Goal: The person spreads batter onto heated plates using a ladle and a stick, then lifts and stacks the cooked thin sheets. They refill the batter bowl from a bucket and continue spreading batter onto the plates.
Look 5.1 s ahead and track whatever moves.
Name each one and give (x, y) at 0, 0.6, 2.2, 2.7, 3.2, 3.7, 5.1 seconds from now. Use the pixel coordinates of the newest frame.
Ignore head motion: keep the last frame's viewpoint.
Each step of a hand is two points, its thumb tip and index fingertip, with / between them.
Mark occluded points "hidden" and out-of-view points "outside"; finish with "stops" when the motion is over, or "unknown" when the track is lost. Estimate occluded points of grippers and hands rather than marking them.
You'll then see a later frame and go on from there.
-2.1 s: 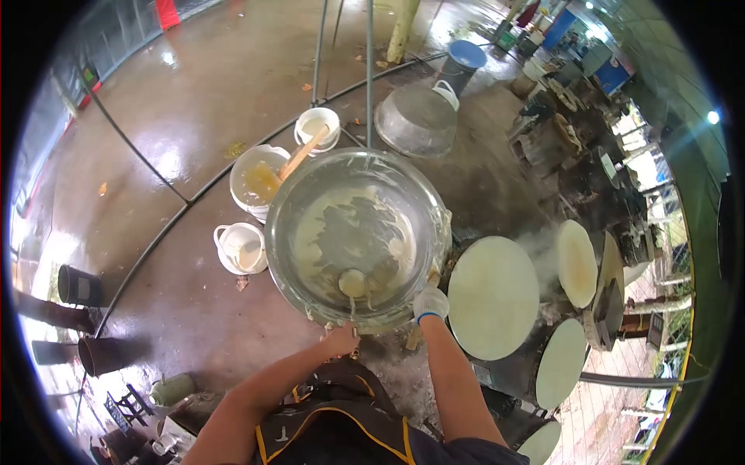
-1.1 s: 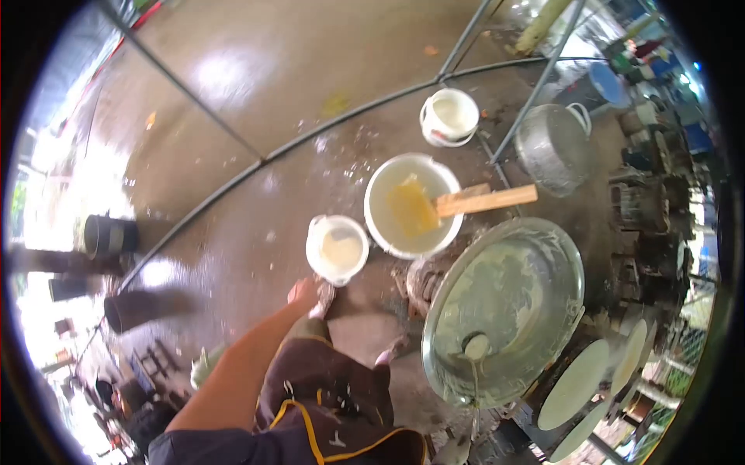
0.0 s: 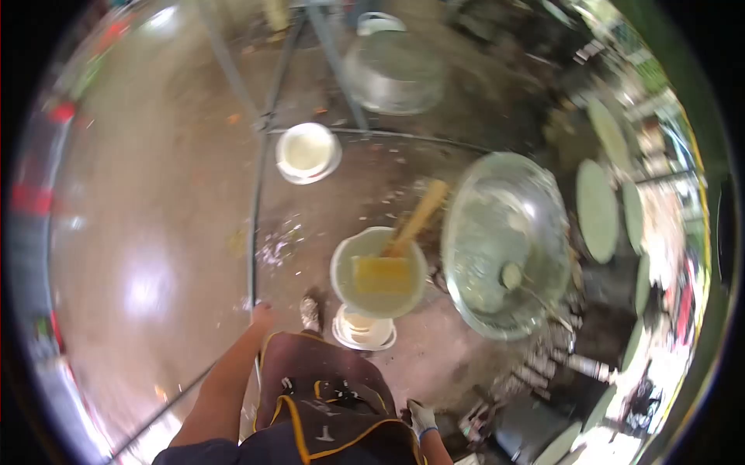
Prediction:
white plastic batter bucket with label: (307, 152) (307, 152) hidden (318, 137) (375, 212) (458, 338) (498, 289)
left hand: (271, 311)/(272, 307) (274, 254)/(272, 249) unknown
right hand: (412, 403)/(410, 401) (387, 391)/(385, 390) unknown

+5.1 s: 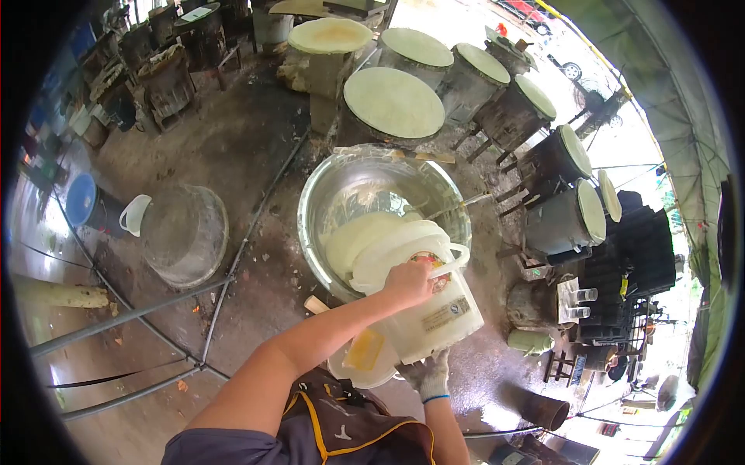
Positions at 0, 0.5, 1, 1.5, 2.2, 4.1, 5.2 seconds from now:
white plastic batter bucket with label: (419, 293) (440, 230) (447, 159) (526, 148) (470, 258) (274, 330) hidden
left hand: (435, 281)/(425, 277) (382, 221)/(385, 226) (370, 186)/(367, 206) (444, 113)/(436, 139) (562, 208)/(546, 218) (270, 356)/(267, 355) (429, 398)/(428, 400)
right hand: (452, 347)/(428, 343) (506, 234)/(509, 230) (512, 84)/(539, 92) (645, 200)/(637, 188) (455, 309)/(446, 300) (415, 398)/(409, 401) (549, 366)/(544, 367)

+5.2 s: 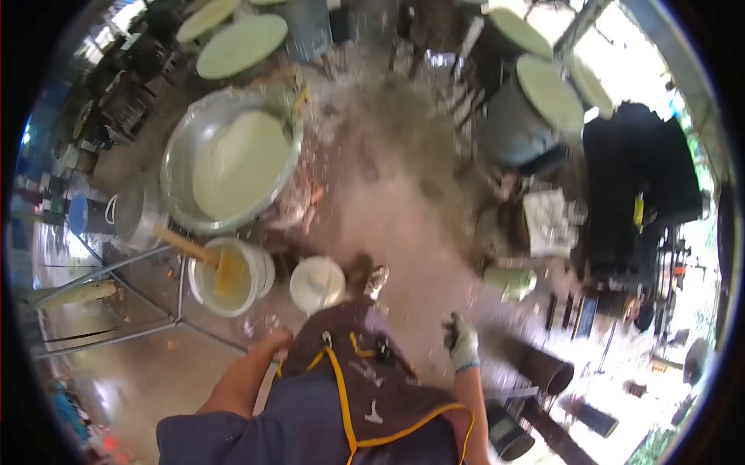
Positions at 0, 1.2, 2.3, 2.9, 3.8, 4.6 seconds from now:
left hand: (291, 335)/(291, 338) (357, 74)/(357, 75) (397, 9)/(396, 13) (391, 21)/(388, 25) (405, 18)/(403, 22) (387, 16)/(386, 19)
right hand: (458, 315)/(454, 316) (460, 57)/(457, 60) (542, 41)/(547, 51) (553, 46)/(555, 52) (555, 39)/(559, 45) (517, 40)/(512, 41)

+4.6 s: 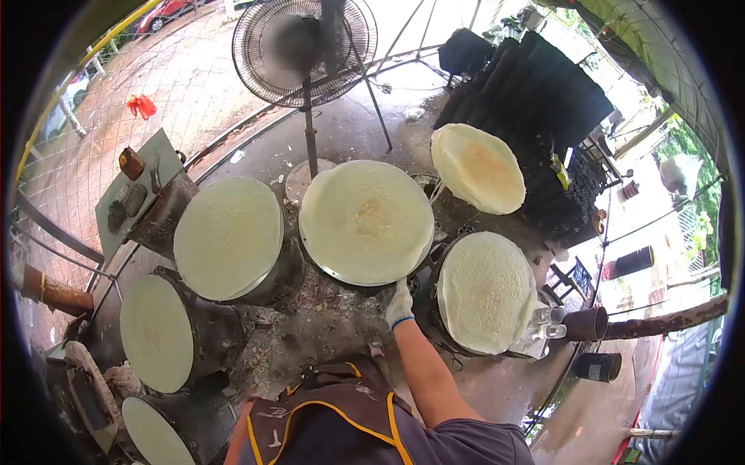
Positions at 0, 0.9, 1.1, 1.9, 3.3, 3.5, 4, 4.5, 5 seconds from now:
thin round cooked sheet: (367, 222) (361, 212) (374, 199) (501, 293) (554, 140) (515, 171) (496, 164) hidden hidden
thin round cooked sheet: (487, 292) (487, 292) (487, 292) hidden (540, 142) (501, 176) hidden hidden hidden
left hand: (260, 398)/(259, 393) (258, 385)/(258, 381) (258, 384)/(257, 380) (337, 369)/(335, 363) (346, 403)/(341, 399) (344, 403)/(338, 400) (354, 416)/(345, 413) outside outside
right hand: (402, 274)/(391, 273) (404, 211)/(405, 212) (416, 219)/(416, 219) (536, 312)/(541, 310) (580, 150)/(580, 147) (521, 215)/(520, 203) (476, 187)/(477, 182) (368, 371)/(357, 366) outside

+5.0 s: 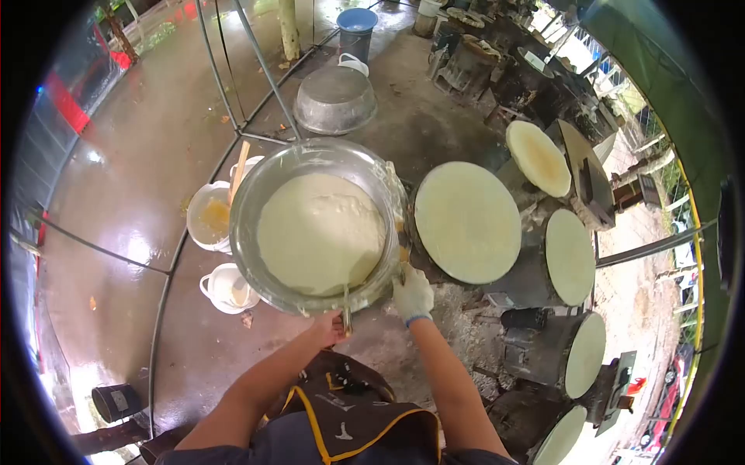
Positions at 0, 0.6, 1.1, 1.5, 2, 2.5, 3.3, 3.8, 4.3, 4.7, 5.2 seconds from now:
long-handled metal ladle: (347, 300) (338, 288) (299, 250) (311, 281) (300, 273) (264, 191) (305, 251) (312, 225) (336, 114) (507, 409) outside
flat wooden spreading stick: (403, 242) (404, 233) (442, 259) (389, 280) (355, 281) (386, 283) (367, 270) (341, 280) (390, 222) (457, 420) outside
left hand: (338, 311)/(343, 320) (333, 290)/(337, 297) (272, 304)/(269, 291) (290, 334)/(286, 320) (289, 327)/(286, 317) (305, 293)/(290, 282) (294, 303)/(289, 296) (308, 276)/(297, 282) (291, 218)/(286, 215) (444, 424)/(436, 423) outside
right hand: (399, 284)/(411, 270) (401, 260)/(413, 241) (454, 295)/(443, 283) (415, 303)/(409, 288) (383, 297)/(380, 282) (400, 300)/(394, 295) (372, 274)/(375, 280) (345, 280)/(340, 280) (388, 238)/(390, 221) (433, 446)/(451, 435) outside

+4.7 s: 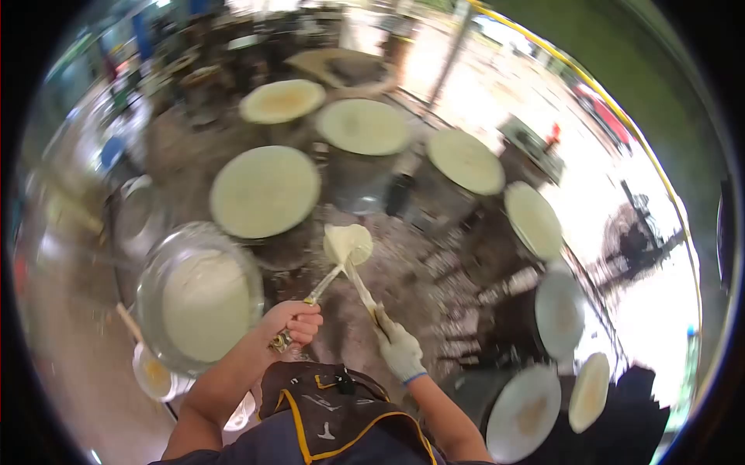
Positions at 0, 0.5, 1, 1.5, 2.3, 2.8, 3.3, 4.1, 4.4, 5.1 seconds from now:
long-handled metal ladle: (347, 252) (552, 414) (548, 443) (559, 421) (567, 398) (577, 380) (580, 364) (559, 358) (532, 390) (540, 396)
flat wooden spreading stick: (368, 301) (507, 420) (500, 463) (513, 447) (533, 427) (540, 424) (548, 419) (543, 417) (540, 425) (519, 441)
left hand: (316, 311)/(306, 315) (507, 423)/(508, 421) (522, 430)/(523, 427) (544, 390)/(547, 390) (555, 354)/(563, 362) (551, 354)/(552, 352) (549, 367)/(548, 365) (518, 375)/(519, 372) (491, 387)/(496, 380) (500, 384)/(508, 379)
right hand: (383, 336)/(383, 315) (494, 450)/(501, 439) (502, 459)/(501, 462) (510, 441)/(510, 444) (528, 428)/(528, 430) (533, 430)/(529, 430) (540, 431)/(538, 429) (539, 433)/(534, 430) (536, 436)/(532, 433) (516, 449)/(514, 446)

